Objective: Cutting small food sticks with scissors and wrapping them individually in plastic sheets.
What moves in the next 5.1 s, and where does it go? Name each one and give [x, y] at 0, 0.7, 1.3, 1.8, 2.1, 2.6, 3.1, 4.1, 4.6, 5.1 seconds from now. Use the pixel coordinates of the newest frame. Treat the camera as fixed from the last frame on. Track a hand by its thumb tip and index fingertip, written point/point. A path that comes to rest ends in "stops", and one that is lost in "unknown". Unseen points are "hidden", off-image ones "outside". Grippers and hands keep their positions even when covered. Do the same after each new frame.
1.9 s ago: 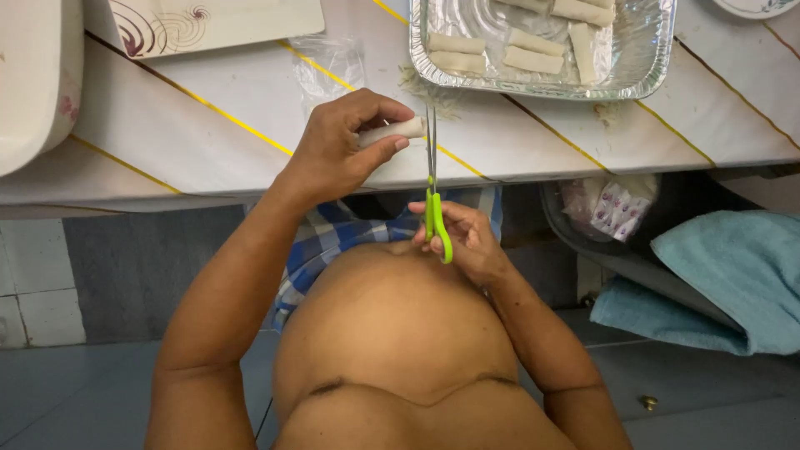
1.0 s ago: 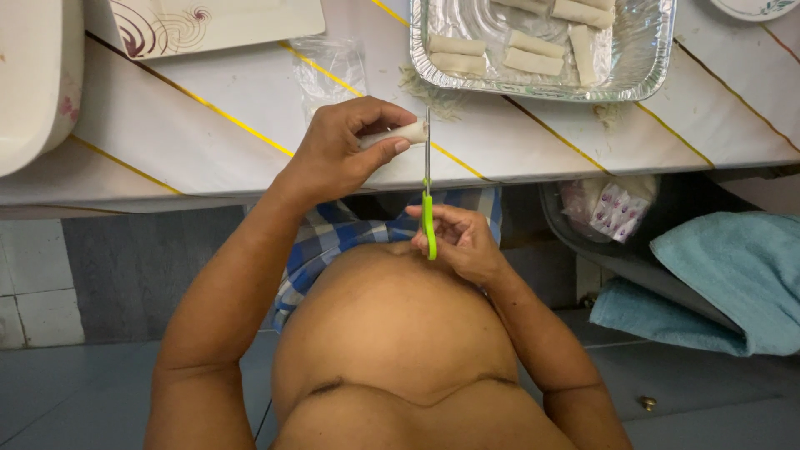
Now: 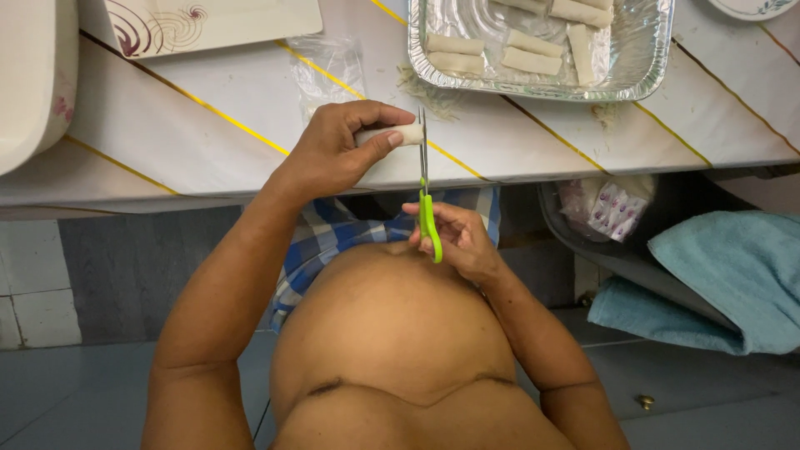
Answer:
green-handled scissors: [424, 188] [424, 188] [435, 178] [438, 180] [432, 181] [442, 181] [439, 180] [424, 187] stops
left hand: [398, 132]/[409, 118] [397, 134]/[411, 120] [390, 129]/[404, 117] [393, 131]/[401, 111] [386, 127]/[397, 111] [397, 148]/[396, 116] [400, 152]/[401, 122] [404, 148]/[410, 133] stops
right hand: [421, 243]/[408, 207] [415, 243]/[407, 207] [428, 231]/[418, 201] [424, 237]/[425, 190] [416, 232]/[424, 190] [425, 239]/[426, 198] [421, 234]/[422, 194] [426, 250]/[408, 210] stops

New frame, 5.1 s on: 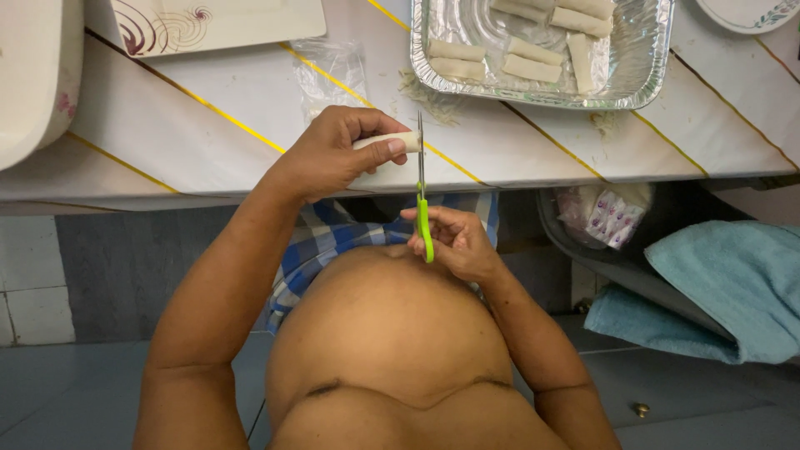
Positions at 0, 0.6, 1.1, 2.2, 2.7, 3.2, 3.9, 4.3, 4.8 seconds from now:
green-handled scissors: [421, 191] [435, 181] [426, 187] [446, 157] [458, 130] [450, 127] stops
small white spring roll: [386, 143] [387, 139] [387, 141] [383, 142] [384, 145] [389, 154] [384, 186] [320, 101] [338, 104]
left hand: [403, 148]/[410, 142] [395, 133]/[405, 133] [398, 137]/[411, 137] [386, 140]/[400, 142] [394, 153]/[403, 132] [400, 165]/[402, 123] [390, 201]/[391, 175] [326, 110]/[331, 99] [339, 110]/[344, 89]
right hand: [413, 246]/[404, 212] [434, 241]/[420, 207] [429, 245]/[410, 213] [456, 200]/[469, 172] [489, 153]/[484, 148] [404, 171]/[411, 128] [397, 193]/[399, 163] [394, 156]/[393, 132] [364, 89]/[346, 73]

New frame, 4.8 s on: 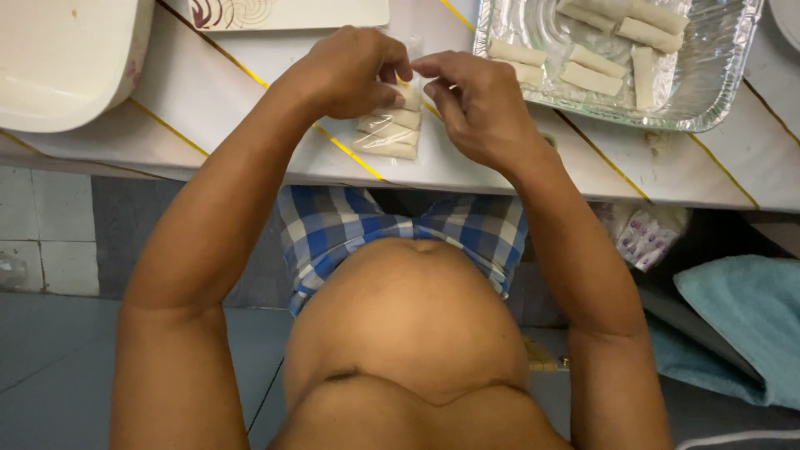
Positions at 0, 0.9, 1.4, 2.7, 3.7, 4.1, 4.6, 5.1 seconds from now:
small white spring roll: [398, 95] [391, 98] [459, 130] [474, 170] [478, 170] [467, 170] [454, 170] [439, 174]
clear plastic bag of spring rolls: [390, 115] [372, 121] [396, 112] [409, 120] [421, 130] [433, 136] [430, 142] [418, 149]
left hand: [398, 102]/[405, 80] [365, 100]/[356, 54] [421, 162]/[383, 88] [453, 166]/[426, 139] [438, 162]/[429, 162] [419, 174]/[414, 176] [426, 174]/[416, 176] [437, 185]/[429, 190]
right hand: [432, 84]/[416, 65] [403, 107]/[400, 91] [474, 139]/[462, 121] [487, 174]/[484, 152] [487, 174]/[482, 157] [477, 175]/[471, 160] [462, 174]/[456, 159] [453, 176]/[445, 162]

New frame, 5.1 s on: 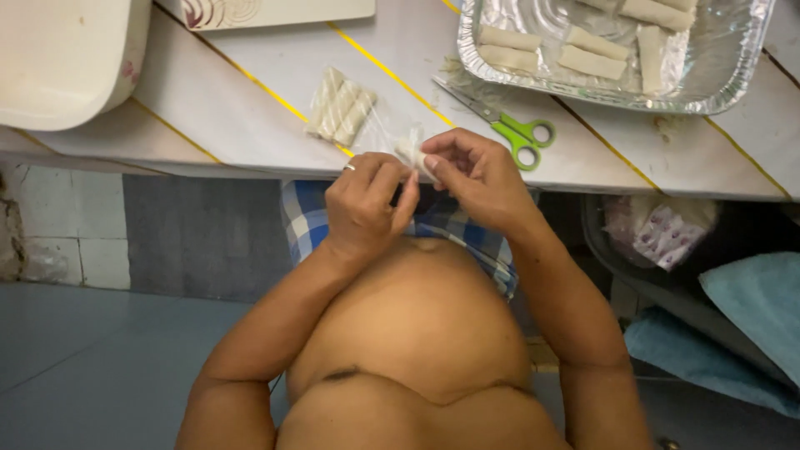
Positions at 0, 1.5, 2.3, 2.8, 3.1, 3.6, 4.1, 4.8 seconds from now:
small white spring roll: [419, 161] [384, 144] [368, 152] [376, 149] [381, 145] [374, 152] [369, 162] [374, 167]
clear plastic bag of spring rolls: [364, 126] [353, 128] [349, 134] [356, 136] [357, 135] [354, 139] [353, 147] [356, 149]
left hand: [413, 171]/[405, 177] [404, 184]/[401, 184] [416, 202]/[415, 197] [374, 174]/[365, 153] [380, 178]/[375, 149] [383, 207]/[376, 203] [400, 223]/[395, 223] [386, 191]/[369, 165]
right hand: [432, 163]/[425, 148] [411, 169]/[411, 146] [378, 175]/[381, 145] [392, 178]/[387, 153] [386, 180]/[391, 161] [382, 185]/[400, 173] [370, 190]/[393, 178] [385, 190]/[389, 171]

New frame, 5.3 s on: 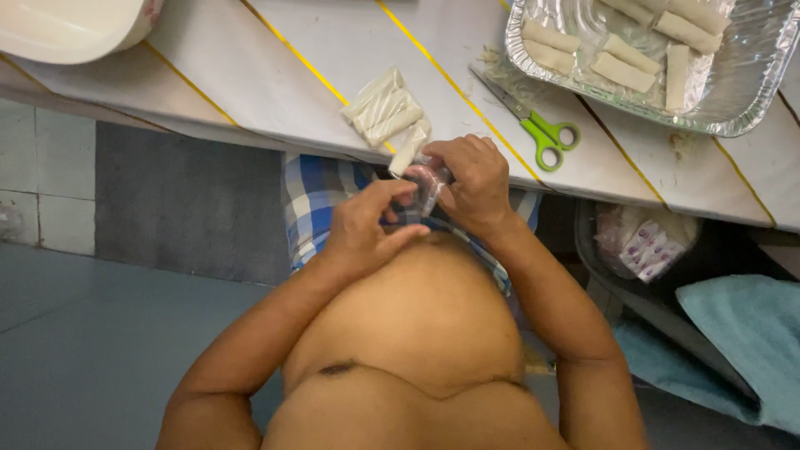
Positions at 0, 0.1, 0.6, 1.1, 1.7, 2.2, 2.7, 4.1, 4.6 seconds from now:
small white spring roll: [410, 148] [409, 148] [403, 146] [400, 144] [401, 134] [401, 133] [395, 107] [391, 93] [388, 86]
clear plastic bag of spring rolls: [400, 134] [400, 134] [397, 138] [396, 140] [401, 132] [401, 131] [395, 107] [385, 94] [388, 88]
left hand: [426, 229]/[413, 188] [428, 228]/[416, 191] [428, 225]/[428, 223] [428, 229]/[425, 229] [436, 228]/[426, 216] [380, 174]/[352, 86] [396, 131]/[352, 55] [358, 130]/[379, 29] [370, 119]/[390, 37]
right hand: [413, 166]/[425, 150] [409, 167]/[421, 150] [395, 171]/[420, 153] [394, 168]/[423, 140] [407, 148]/[446, 121] [398, 141]/[433, 108] [406, 101]/[423, 78] [433, 74]/[425, 53] [440, 81]/[431, 57]

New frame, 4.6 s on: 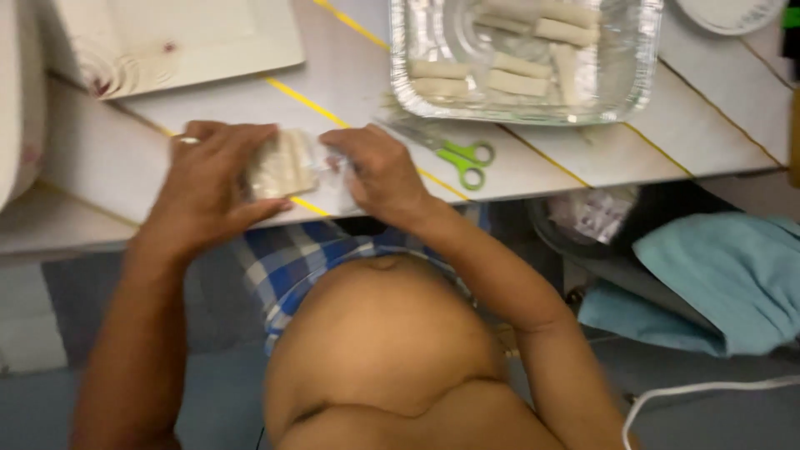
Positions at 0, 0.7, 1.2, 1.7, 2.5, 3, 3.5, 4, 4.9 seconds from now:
small white spring roll: [566, 75] [566, 75] [566, 75] [572, 64] [285, 149] [274, 157] [286, 154] stops
left hand: [283, 210]/[277, 133] [287, 209]/[264, 110] [296, 207]/[266, 113] [293, 213]/[257, 121] [278, 147]/[279, 150] [279, 145]/[268, 153] [295, 148]/[271, 148] [280, 147]/[272, 151] [298, 154]/[272, 158]
right hand: [340, 156]/[321, 141] [584, 107]/[590, 82] [601, 57]/[606, 44] [569, 74]/[592, 47] [272, 175]/[284, 137] [306, 175]/[305, 139] [311, 196]/[318, 156] [316, 189]/[309, 151] [319, 188]/[314, 168]

